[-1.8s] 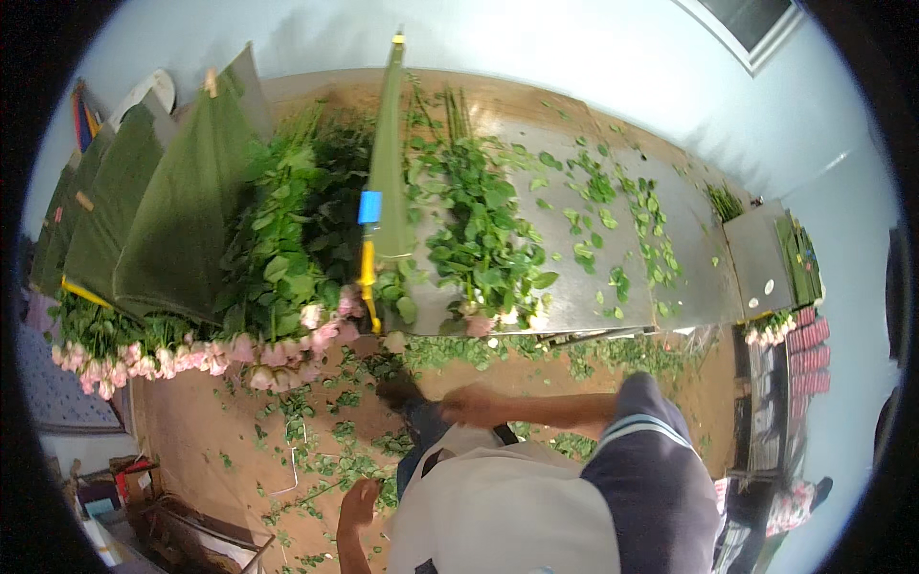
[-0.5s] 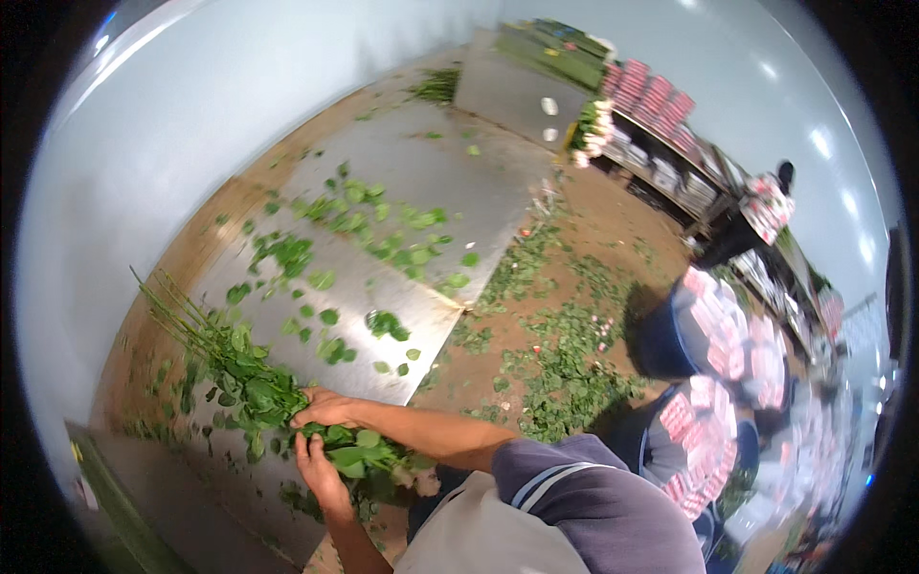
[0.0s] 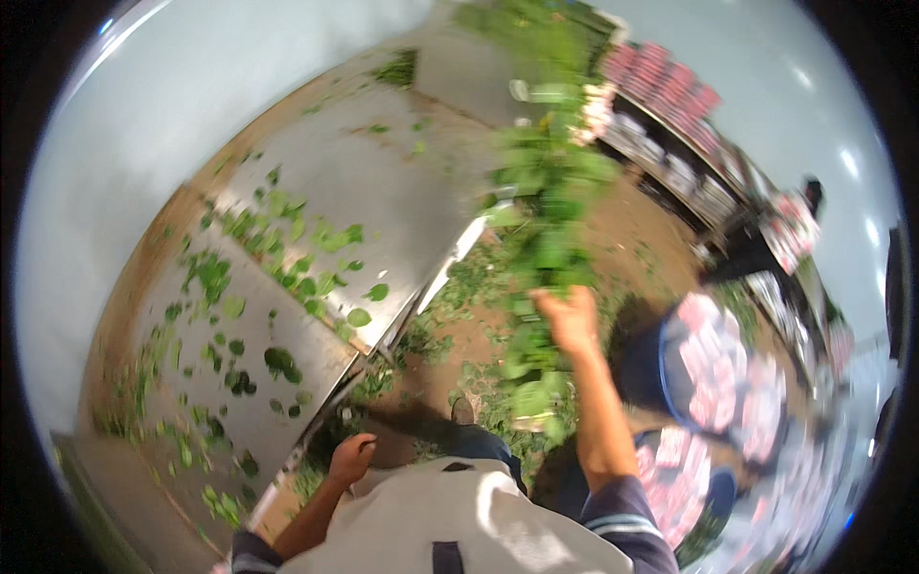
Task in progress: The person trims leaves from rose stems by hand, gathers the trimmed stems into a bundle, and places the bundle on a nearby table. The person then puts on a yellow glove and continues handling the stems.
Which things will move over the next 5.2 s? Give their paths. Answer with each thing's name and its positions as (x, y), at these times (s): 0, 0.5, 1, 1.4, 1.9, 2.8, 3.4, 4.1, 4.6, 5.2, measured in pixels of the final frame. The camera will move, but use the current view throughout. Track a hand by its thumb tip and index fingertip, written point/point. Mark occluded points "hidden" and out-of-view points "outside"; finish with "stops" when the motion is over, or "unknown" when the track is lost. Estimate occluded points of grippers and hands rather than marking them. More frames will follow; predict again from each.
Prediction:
bunch of loose leafy roses: (550, 215) (690, 116) (549, 48) (614, 58) hidden hidden hidden hidden hidden hidden
left hand: (371, 443)/(370, 436) (402, 391)/(399, 398) (448, 258)/(444, 268) (516, 205)/(510, 213) (577, 194)/(571, 197) (674, 237)/(671, 239) (732, 279)/(728, 279) (765, 303)/(762, 303) (780, 322)/(777, 322) (793, 344)/(791, 344)
right hand: (534, 295)/(542, 301) (681, 133)/(688, 137) (556, 64)/(561, 55) (628, 99)/(629, 99) (659, 212)/(657, 216) (700, 277)/(694, 282) (756, 320)/(752, 327) (752, 376)/(748, 377) (783, 386)/(780, 388) (781, 404)/(778, 406)

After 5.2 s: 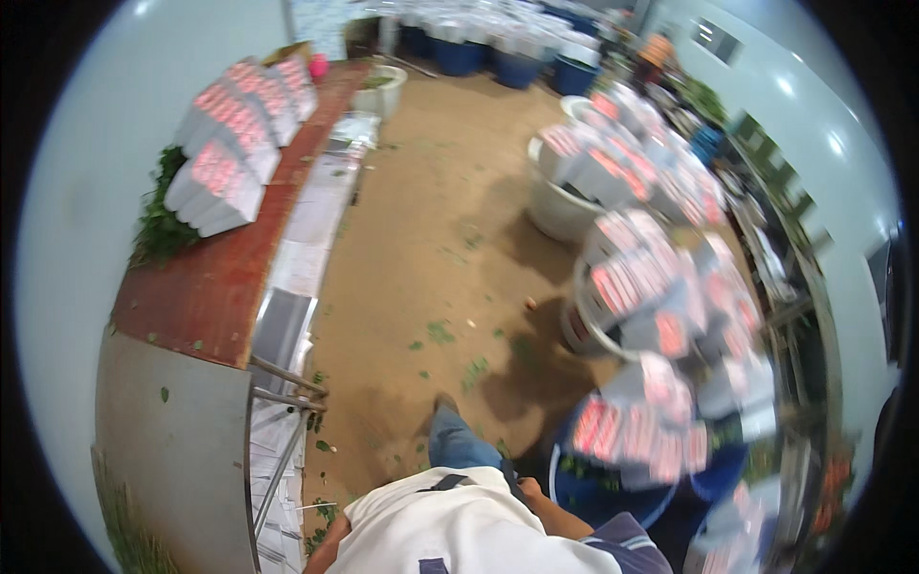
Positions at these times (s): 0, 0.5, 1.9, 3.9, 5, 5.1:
yellow work glove: hidden hidden hidden (282, 56) (323, 82) (323, 80)
left hand: (355, 525)/(353, 520) (374, 370)/(374, 375) (353, 135)/(350, 138) (350, 93)/(346, 98) (332, 86)/(328, 87) (332, 84)/(329, 84)
right hand: (512, 481)/(514, 482) (498, 265)/(498, 269) (408, 103)/(407, 107) (282, 51)/(282, 52) (336, 77)/(329, 76) (337, 77)/(332, 76)

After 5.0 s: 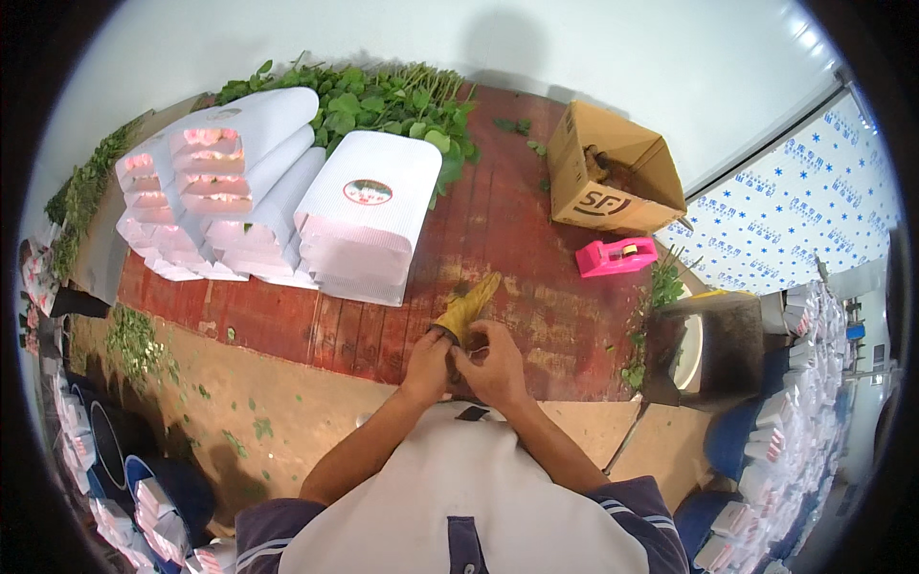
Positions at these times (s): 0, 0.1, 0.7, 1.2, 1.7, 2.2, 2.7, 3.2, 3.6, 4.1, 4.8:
yellow work glove: (465, 311) (468, 312) (481, 331) (490, 336) (486, 340) (309, 354) (290, 315) (277, 263) (268, 176) (346, 179) (427, 166)
rose bundle wrapped in white paper: (381, 175) (381, 175) (381, 175) (381, 175) (381, 175) (381, 175) (377, 179) (366, 159) (400, 133) (425, 164) (506, 152)
left hand: (452, 337)/(465, 324) (454, 338)/(469, 326) (474, 326)/(499, 322) (502, 328)/(519, 326) (509, 327)/(520, 320) (317, 313)/(315, 300) (323, 282)/(301, 250) (293, 198)/(292, 174) (265, 105)/(312, 108) (381, 165)/(374, 149) (442, 162)/(481, 132)
right hand: (469, 346)/(479, 323) (463, 351)/(468, 336) (460, 376)/(463, 365) (477, 383)/(482, 373) (477, 392)/(477, 382) (464, 309)/(454, 308) (455, 200)/(437, 199) (459, 129)/(416, 143) (485, 88)/(434, 107) (479, 150)/(467, 166) (548, 249)/(561, 216)

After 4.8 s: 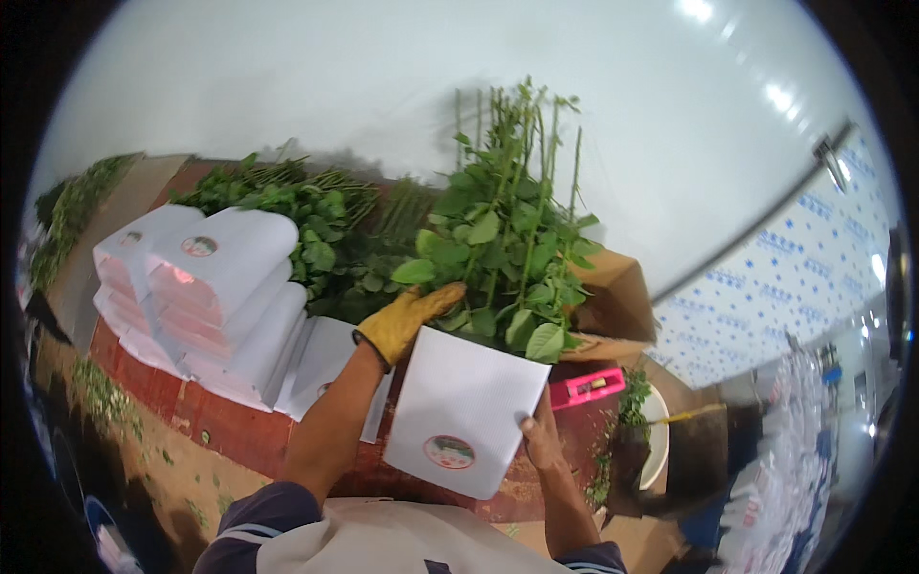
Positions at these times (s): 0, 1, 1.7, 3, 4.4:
yellow work glove: (405, 319) (365, 422) (354, 420) (384, 466) (506, 474)
rose bundle wrapped in white paper: (485, 323) (447, 476) (409, 477) (441, 487) (465, 505)
left hand: (420, 313)/(462, 287) (408, 432)/(422, 426) (382, 422)/(392, 435) (423, 489)/(429, 451) (541, 503)/(542, 462)
right hand: (519, 415)/(534, 367) (384, 544)/(394, 522) (378, 541)/(383, 531) (502, 566)/(502, 567) (588, 482)/(573, 472)

